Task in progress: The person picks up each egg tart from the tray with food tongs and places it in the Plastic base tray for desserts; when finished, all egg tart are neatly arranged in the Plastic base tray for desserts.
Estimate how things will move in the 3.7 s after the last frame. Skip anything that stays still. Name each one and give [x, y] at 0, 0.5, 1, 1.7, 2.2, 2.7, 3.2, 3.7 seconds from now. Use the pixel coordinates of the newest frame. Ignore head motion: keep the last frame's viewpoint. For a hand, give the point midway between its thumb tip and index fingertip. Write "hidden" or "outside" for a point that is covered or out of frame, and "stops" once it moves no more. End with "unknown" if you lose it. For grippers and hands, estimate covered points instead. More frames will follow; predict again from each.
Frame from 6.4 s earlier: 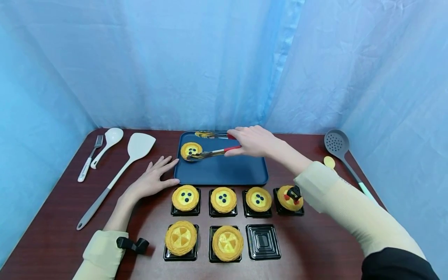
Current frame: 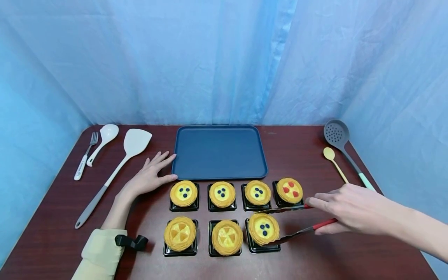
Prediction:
metal food tongs with red handles: [307, 218] [308, 221] [308, 221] [308, 221] [308, 220] [301, 187] [296, 144] hidden
right hand: [314, 219] [314, 223] [314, 222] [314, 223] [313, 222] [306, 188] [303, 152] unknown

